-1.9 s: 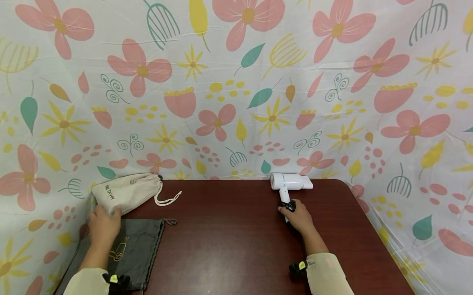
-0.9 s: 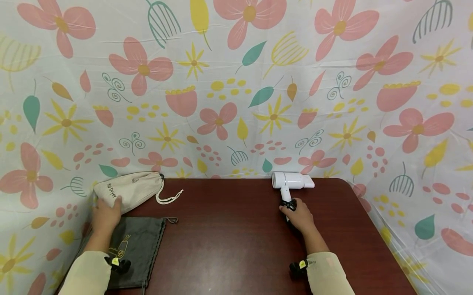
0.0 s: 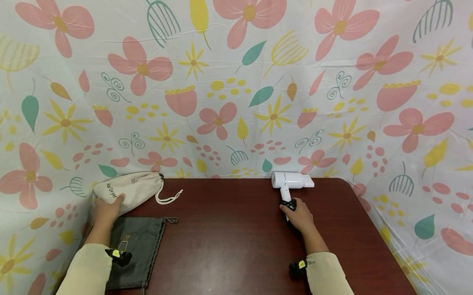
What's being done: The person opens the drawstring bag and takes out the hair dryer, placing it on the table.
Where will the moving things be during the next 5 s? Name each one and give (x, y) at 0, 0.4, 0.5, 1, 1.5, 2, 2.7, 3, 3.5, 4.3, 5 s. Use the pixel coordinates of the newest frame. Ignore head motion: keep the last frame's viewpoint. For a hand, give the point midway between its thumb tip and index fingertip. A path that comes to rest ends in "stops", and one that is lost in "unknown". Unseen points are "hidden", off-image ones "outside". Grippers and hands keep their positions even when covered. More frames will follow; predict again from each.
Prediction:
cream drawstring hair dryer bag: (129, 189) (129, 189) (129, 189) (130, 189) (130, 188) (132, 186) (138, 186) (140, 187) (146, 188) (155, 192) (166, 195)
left hand: (115, 196) (115, 196) (115, 196) (114, 193) (114, 192) (116, 191) (121, 190) (123, 192) (130, 192) (138, 194) (149, 195)
right hand: (296, 202) (296, 202) (296, 202) (296, 202) (296, 202) (296, 201) (297, 197) (294, 196) (288, 198) (282, 200) (276, 204)

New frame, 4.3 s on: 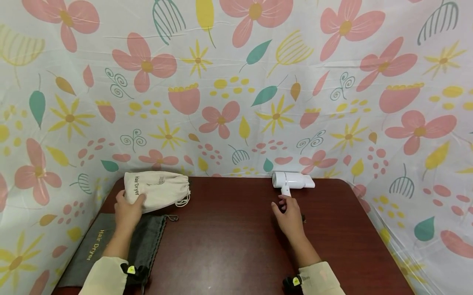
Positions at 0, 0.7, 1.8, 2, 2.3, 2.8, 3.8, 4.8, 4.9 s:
cream drawstring hair dryer bag: (156, 189) (168, 192) (185, 198) (188, 200) (193, 202) (202, 210) (215, 221) (221, 225) (221, 226)
left hand: (139, 192) (151, 193) (170, 196) (173, 198) (177, 199) (187, 204) (202, 211) (210, 210) (210, 210)
right hand: (283, 200) (277, 204) (263, 209) (260, 210) (254, 211) (247, 215) (243, 221) (243, 225) (243, 226)

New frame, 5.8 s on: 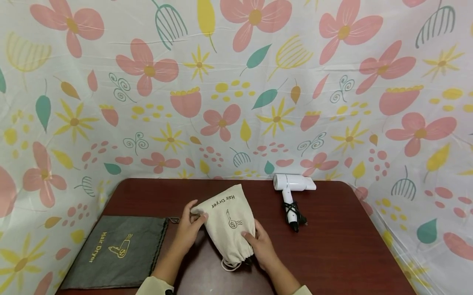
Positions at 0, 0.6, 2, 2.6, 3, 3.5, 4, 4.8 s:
cream drawstring hair dryer bag: (229, 224) (233, 220) (238, 216) (239, 216) (238, 216) (237, 214) (236, 205) (235, 202)
left hand: (210, 206) (216, 207) (233, 240) (240, 250) (241, 252) (239, 245) (238, 233) (236, 230)
right hand: (250, 225) (254, 222) (262, 223) (258, 240) (253, 248) (249, 244) (249, 232) (247, 230)

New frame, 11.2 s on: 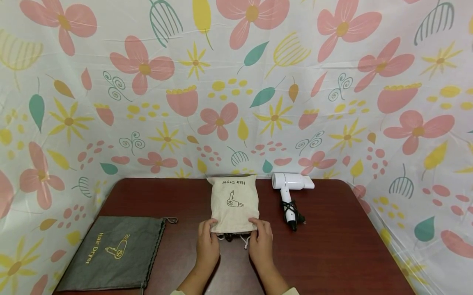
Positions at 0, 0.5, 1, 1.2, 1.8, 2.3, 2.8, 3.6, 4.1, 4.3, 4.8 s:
right hand: (260, 225) (265, 224) (268, 225) (267, 225) (267, 229) (269, 228) (266, 226) (257, 239) (247, 245) (249, 242) (248, 234)

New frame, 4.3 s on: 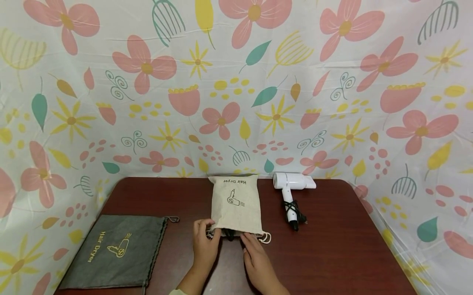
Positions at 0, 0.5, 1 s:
right hand: (250, 242) (250, 234) (243, 229)

